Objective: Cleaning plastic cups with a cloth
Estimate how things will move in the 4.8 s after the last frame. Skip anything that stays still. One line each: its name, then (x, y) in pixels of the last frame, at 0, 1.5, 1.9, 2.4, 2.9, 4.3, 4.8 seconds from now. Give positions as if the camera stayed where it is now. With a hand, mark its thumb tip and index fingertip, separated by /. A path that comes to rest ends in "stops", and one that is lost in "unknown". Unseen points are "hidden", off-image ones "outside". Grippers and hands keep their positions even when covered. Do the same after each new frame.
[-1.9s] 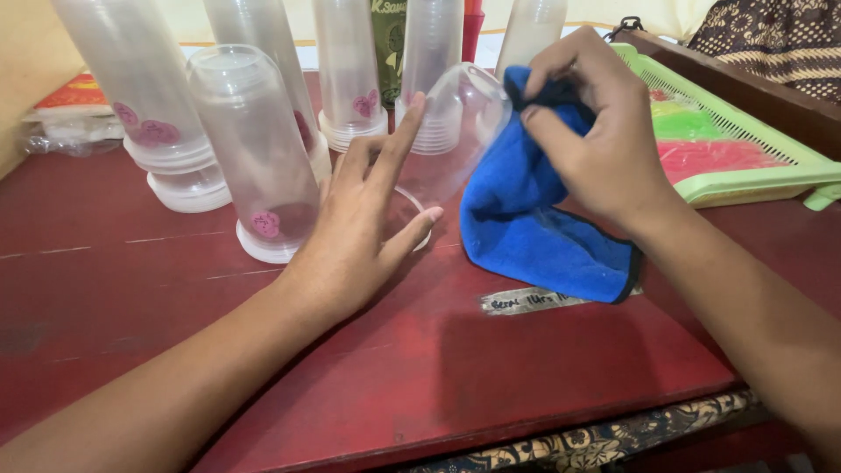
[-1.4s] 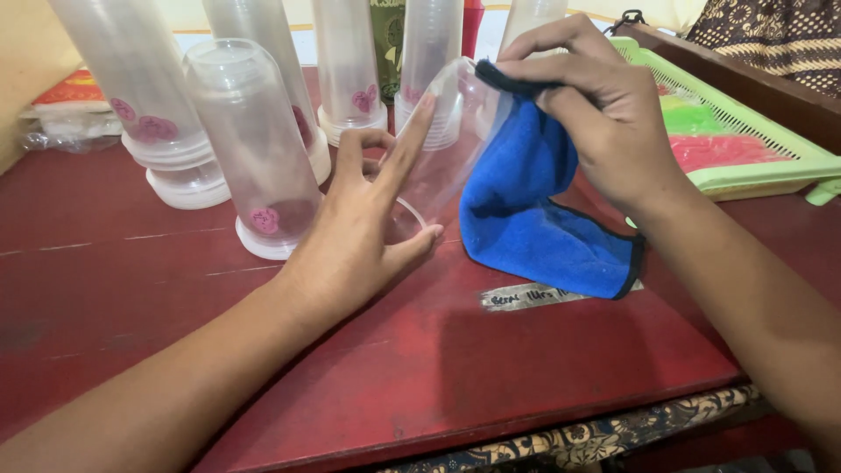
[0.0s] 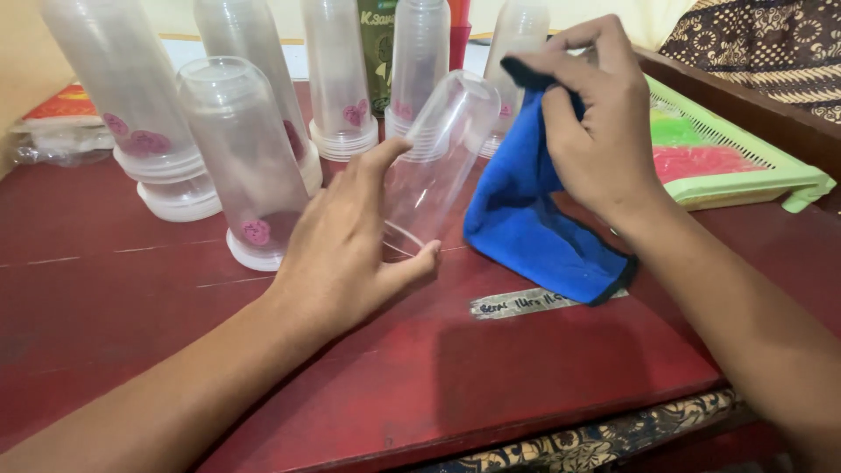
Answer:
clear plastic cup: (434, 160) (413, 178) (418, 143) (427, 187) (424, 196) (421, 148) (428, 164)
blue cloth with black trim: (536, 210) (501, 249) (503, 252) (506, 243) (518, 249) (501, 261) (516, 221)
left hand: (435, 251)/(406, 148) (419, 253)/(382, 161) (424, 235)/(366, 154) (408, 256)/(400, 172) (395, 250)/(413, 150) (431, 245)/(378, 157) (413, 250)/(392, 157)
right hand: (561, 88)/(513, 54) (445, 227)/(400, 176) (455, 230)/(420, 209) (477, 192)/(427, 145) (470, 189)/(439, 134) (434, 223)/(412, 209) (493, 110)/(485, 85)

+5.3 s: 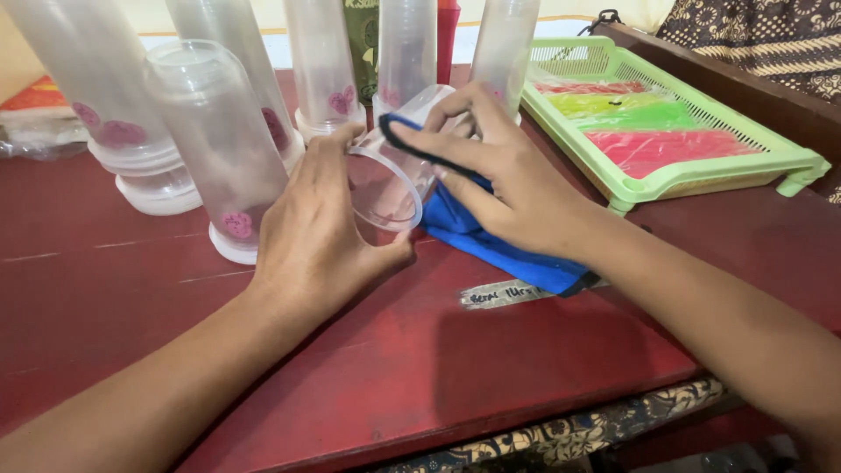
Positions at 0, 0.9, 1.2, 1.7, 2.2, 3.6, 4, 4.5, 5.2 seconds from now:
clear plastic cup: (401, 160) (408, 159) (406, 164) (413, 155) (405, 145) (404, 150) (399, 146) (397, 143) (400, 127)
blue cloth with black trim: (484, 236) (493, 237) (485, 233) (500, 209) (469, 244) (485, 250) (502, 233) (500, 230) (495, 253)
left hand: (406, 240)/(360, 128) (415, 239)/(367, 127) (414, 241)/(369, 134) (412, 244)/(381, 133) (424, 232)/(339, 78) (417, 243)/(363, 134) (416, 238)/(363, 127) (413, 232)/(367, 117) (409, 213)/(353, 131)
right hand: (437, 162)/(393, 125) (452, 145)/(420, 86) (459, 142)/(439, 108) (478, 120)/(456, 86) (429, 172)/(393, 134) (424, 202)/(376, 168) (456, 151)/(412, 89) (458, 141)/(430, 69) (430, 203)/(381, 168)

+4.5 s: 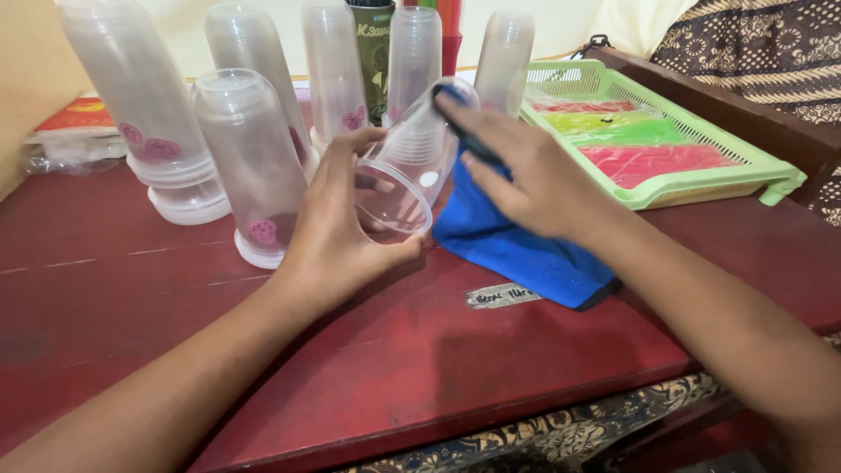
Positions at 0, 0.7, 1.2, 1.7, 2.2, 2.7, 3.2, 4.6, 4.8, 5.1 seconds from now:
clear plastic cup: (413, 160) (414, 146) (416, 162) (420, 168) (410, 170) (414, 147) (424, 178) (410, 210) (407, 212) (397, 152)
blue cloth with black trim: (506, 236) (502, 257) (501, 258) (526, 231) (501, 264) (490, 263) (497, 247) (499, 262) (501, 258) (502, 253)
left hand: (427, 240)/(386, 138) (423, 223)/(370, 151) (422, 242)/(379, 152) (419, 251)/(388, 151) (419, 245)/(383, 149) (420, 232)/(372, 152) (404, 245)/(398, 151) (442, 248)/(401, 166) (443, 247)/(394, 166) (429, 216)/(363, 138)
right hand: (466, 158)/(442, 96) (443, 213)/(399, 183) (441, 222)/(397, 188) (488, 148)/(454, 96) (437, 208)/(388, 170) (434, 222)/(398, 196) (470, 165)/(434, 126) (443, 202)/(403, 175) (438, 200)/(403, 181) (445, 196)/(425, 192)

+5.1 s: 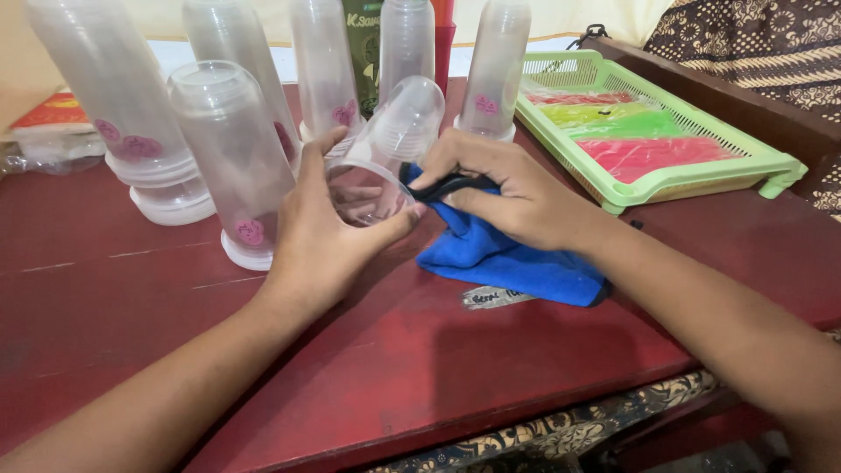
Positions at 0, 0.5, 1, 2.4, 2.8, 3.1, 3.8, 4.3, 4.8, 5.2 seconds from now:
clear plastic cup: (388, 147) (385, 141) (410, 129) (415, 186) (398, 163) (410, 197) (441, 173) (414, 205) (423, 157) (452, 184)
blue cloth with black trim: (497, 252) (492, 262) (486, 271) (488, 264) (492, 270) (489, 263) (533, 228) (504, 264) (510, 249) (540, 238)
left hand: (421, 214)/(352, 132) (400, 187)/(351, 135) (344, 159)/(401, 151) (423, 251)/(383, 164) (416, 224)/(360, 184) (420, 252)/(384, 171) (412, 251)/(396, 154) (421, 259)/(365, 120) (431, 235)/(375, 139) (403, 251)/(424, 164)
right hand: (438, 192)/(417, 188) (437, 197)/(410, 206) (420, 221)/(393, 216) (429, 199)/(402, 164) (441, 215)/(409, 189) (427, 201)/(396, 175) (511, 118)/(498, 94) (443, 186)/(402, 161) (453, 166)/(416, 144) (510, 124)/(477, 110)

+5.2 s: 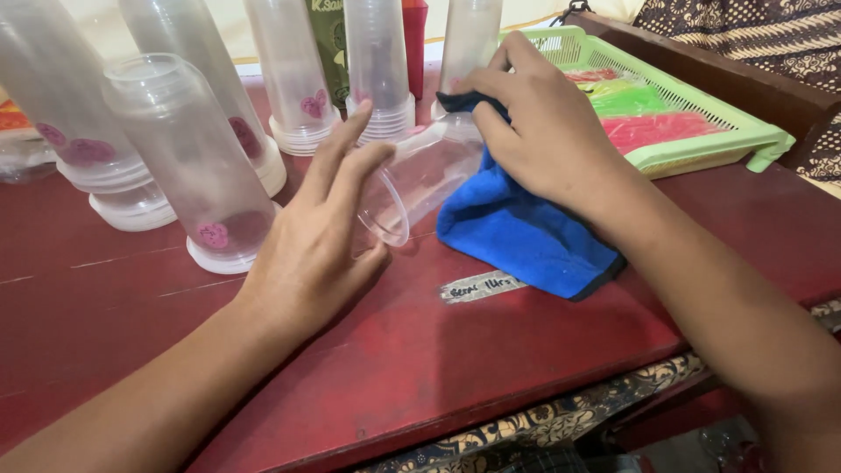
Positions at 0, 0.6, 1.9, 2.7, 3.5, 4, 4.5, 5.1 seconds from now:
clear plastic cup: (420, 171) (393, 198) (415, 204) (418, 164) (440, 112) (450, 109) (360, 78) (345, 69)
blue cloth with black trim: (519, 223) (494, 245) (518, 234) (524, 213) (507, 200) (499, 221) (494, 235) (500, 235)
left hand: (375, 243)/(388, 151) (385, 252)/(366, 116) (377, 232)/(422, 158) (403, 246)/(363, 143) (437, 234)/(387, 172) (428, 231)/(394, 160) (381, 187)/(324, 129) (364, 174)/(327, 131)
right hand: (481, 104)/(447, 91) (425, 168)/(374, 151) (447, 164)/(386, 158) (492, 93)/(447, 79) (473, 94)/(465, 62) (440, 161)/(415, 127) (428, 191)/(410, 173) (431, 179)/(410, 176)

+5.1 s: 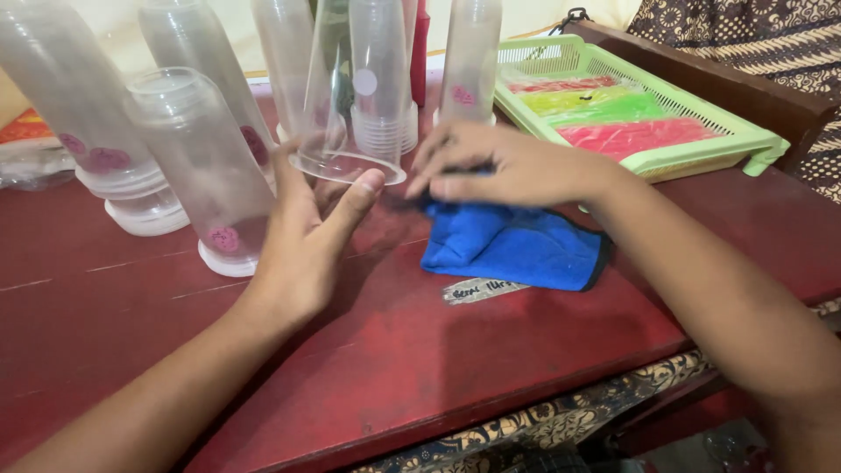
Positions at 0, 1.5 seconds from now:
clear plastic cup: (355, 81) (507, 89)
blue cloth with black trim: (502, 239) (467, 294)
left hand: (372, 180)/(336, 139) (455, 303)/(465, 227)
right hand: (436, 185)/(415, 182) (492, 113)/(547, 8)

